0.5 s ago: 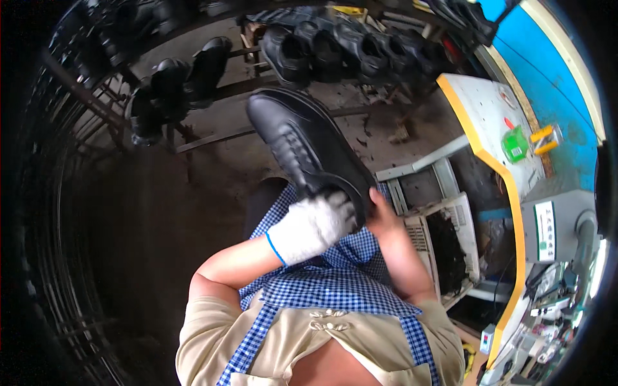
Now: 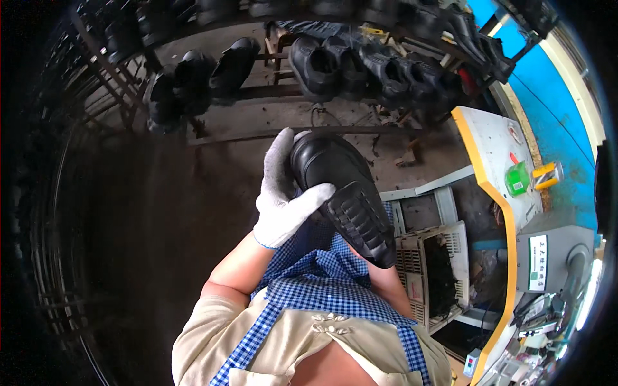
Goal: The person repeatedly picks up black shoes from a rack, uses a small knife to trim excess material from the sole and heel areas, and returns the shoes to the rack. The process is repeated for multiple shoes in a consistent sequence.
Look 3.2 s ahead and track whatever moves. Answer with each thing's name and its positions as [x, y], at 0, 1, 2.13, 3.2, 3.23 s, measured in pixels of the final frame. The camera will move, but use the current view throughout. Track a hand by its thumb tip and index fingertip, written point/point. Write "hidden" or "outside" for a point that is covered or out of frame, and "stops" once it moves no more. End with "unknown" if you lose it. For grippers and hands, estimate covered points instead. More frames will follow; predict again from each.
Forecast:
black leather shoe: [343, 193] [349, 164] [320, 247] [429, 132] [445, 129]
left hand: [328, 193]/[284, 130] [328, 144]/[314, 110] [355, 238]/[357, 203] [403, 71]/[412, 79] [420, 74]/[429, 78]
right hand: [382, 211]/[363, 204] [385, 195]/[370, 184] [382, 232]/[384, 220] [413, 211]/[460, 195] [423, 203]/[472, 194]

